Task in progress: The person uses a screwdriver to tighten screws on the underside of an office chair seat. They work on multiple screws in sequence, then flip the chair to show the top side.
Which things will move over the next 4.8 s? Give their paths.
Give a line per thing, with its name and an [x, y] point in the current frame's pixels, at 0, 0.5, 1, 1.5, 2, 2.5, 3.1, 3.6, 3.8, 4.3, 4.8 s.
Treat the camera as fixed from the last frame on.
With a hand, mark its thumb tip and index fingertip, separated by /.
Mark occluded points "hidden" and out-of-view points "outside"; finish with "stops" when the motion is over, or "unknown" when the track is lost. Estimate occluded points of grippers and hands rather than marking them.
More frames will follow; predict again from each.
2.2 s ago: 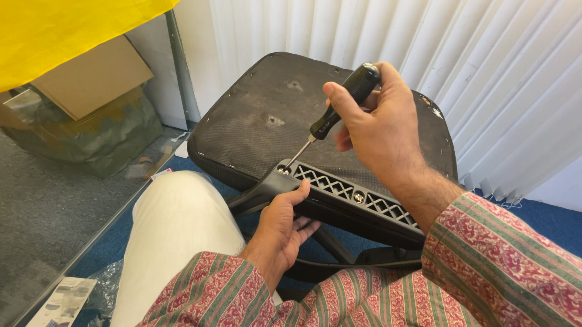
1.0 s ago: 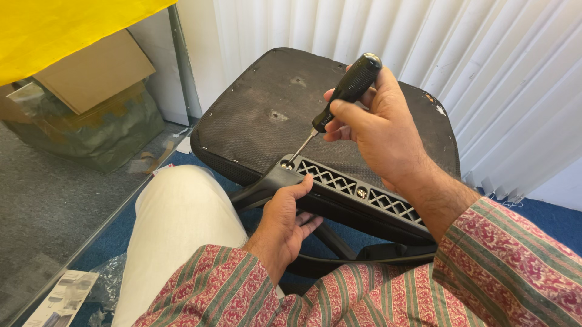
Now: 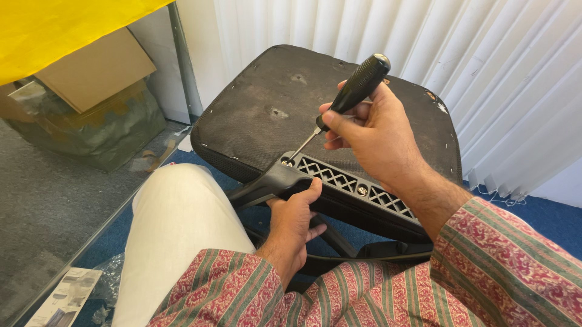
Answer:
black-handled screwdriver: [341, 104] [336, 105] [341, 112] [342, 114] [341, 118] [349, 112] [354, 107] [350, 108] [345, 107] [342, 104] [347, 109]
left hand: [317, 179]/[280, 190] [316, 181]/[306, 198] [285, 195]/[276, 193] [279, 189]/[275, 193] [280, 183]/[287, 185] [275, 180]/[285, 183] [292, 174]/[288, 184] [309, 175]/[306, 185] [309, 177]/[306, 184] [306, 181]/[307, 186] [307, 184]/[308, 189]
right hand: [330, 113]/[341, 91] [313, 123]/[327, 117] [315, 125]/[335, 122] [315, 127]/[333, 121] [318, 138]/[316, 120] [323, 122]/[329, 119] [329, 112]/[333, 118] [325, 113]/[331, 113] [321, 117]/[326, 114] [309, 113]/[331, 119] [332, 109]/[329, 116]

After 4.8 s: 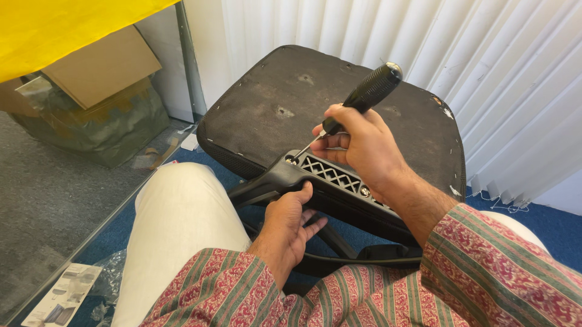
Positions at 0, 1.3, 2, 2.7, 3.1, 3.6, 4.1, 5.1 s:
black-handled screwdriver: [350, 109] [348, 104] [347, 101] [331, 91] [330, 89] [331, 92] [342, 92] [342, 97]
right hand: [336, 109]/[332, 116] [315, 110]/[338, 121] [339, 106]/[340, 92] [316, 108]/[322, 99] [310, 106]/[318, 104] [308, 108]/[325, 111] [328, 109]/[336, 78] [316, 114]/[334, 110]

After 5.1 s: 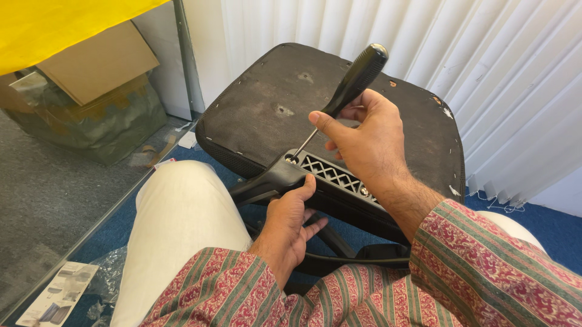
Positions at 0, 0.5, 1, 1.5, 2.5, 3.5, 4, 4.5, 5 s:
right hand: [315, 116]/[333, 112] [337, 113]/[342, 89] [333, 113]/[334, 79] [329, 113]/[324, 94] [318, 117]/[330, 105] [333, 115]/[337, 101] [334, 113]/[334, 109] [337, 117]/[338, 86] [335, 116]/[327, 90]

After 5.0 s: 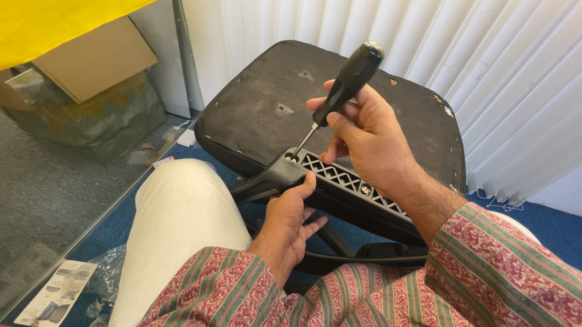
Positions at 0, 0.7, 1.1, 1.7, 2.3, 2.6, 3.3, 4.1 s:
black-handled screwdriver: [338, 95] [335, 93] [338, 96] [350, 98] [366, 106] [358, 108] [349, 102] [343, 100]
left hand: [312, 174]/[308, 182] [302, 169]/[311, 182] stops
right hand: [335, 116]/[328, 89] [331, 111]/[324, 94] [329, 116]/[330, 101] [333, 112]/[342, 97] [351, 114]/[359, 106] [343, 119]/[351, 108] [331, 116]/[339, 100] [333, 114]/[339, 90]

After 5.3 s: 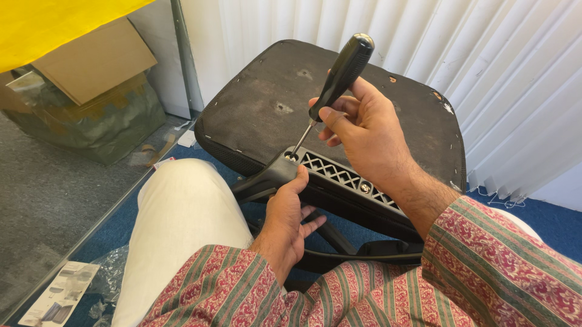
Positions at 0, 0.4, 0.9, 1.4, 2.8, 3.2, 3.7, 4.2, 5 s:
right hand: [325, 110]/[322, 86] [319, 110]/[313, 98] [320, 112]/[316, 103] [324, 115]/[323, 93] [321, 116]/[313, 105] [323, 111]/[316, 103] [330, 111]/[323, 104] [326, 112]/[320, 103] [314, 110]/[308, 102]

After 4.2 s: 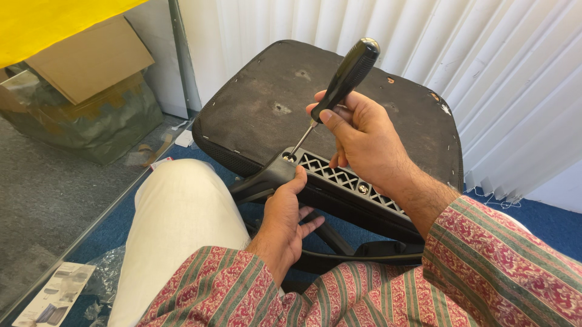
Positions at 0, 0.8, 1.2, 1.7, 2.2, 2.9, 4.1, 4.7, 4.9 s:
black-handled screwdriver: [336, 93] [325, 89] [336, 93] [368, 112] [378, 124] [377, 146] [357, 164] [355, 168] [351, 162]
black office chair seat: [327, 122] [327, 122] [327, 122] [327, 122] [331, 124] [332, 122] [331, 131] [348, 132] [348, 127]
black plastic armrest with lattice bracket: [336, 183] [336, 184] [334, 184] [337, 182] [337, 183] [315, 173] [287, 176] [257, 146] [257, 133]
left hand: [301, 168]/[305, 183] [299, 168]/[308, 180] [299, 169]/[308, 178] [290, 167]/[297, 173] [279, 166]/[289, 173] [248, 141]/[264, 145] [309, 179]/[294, 200] [261, 138]/[252, 150] [259, 126]/[252, 136]
right hand: [325, 114]/[318, 104] [313, 111]/[307, 103] [319, 110]/[316, 108] [347, 118]/[348, 121] [360, 132]/[360, 130] [372, 141]/[378, 168] [352, 163]/[347, 177] [345, 176]/[338, 163] [347, 167]/[338, 168]

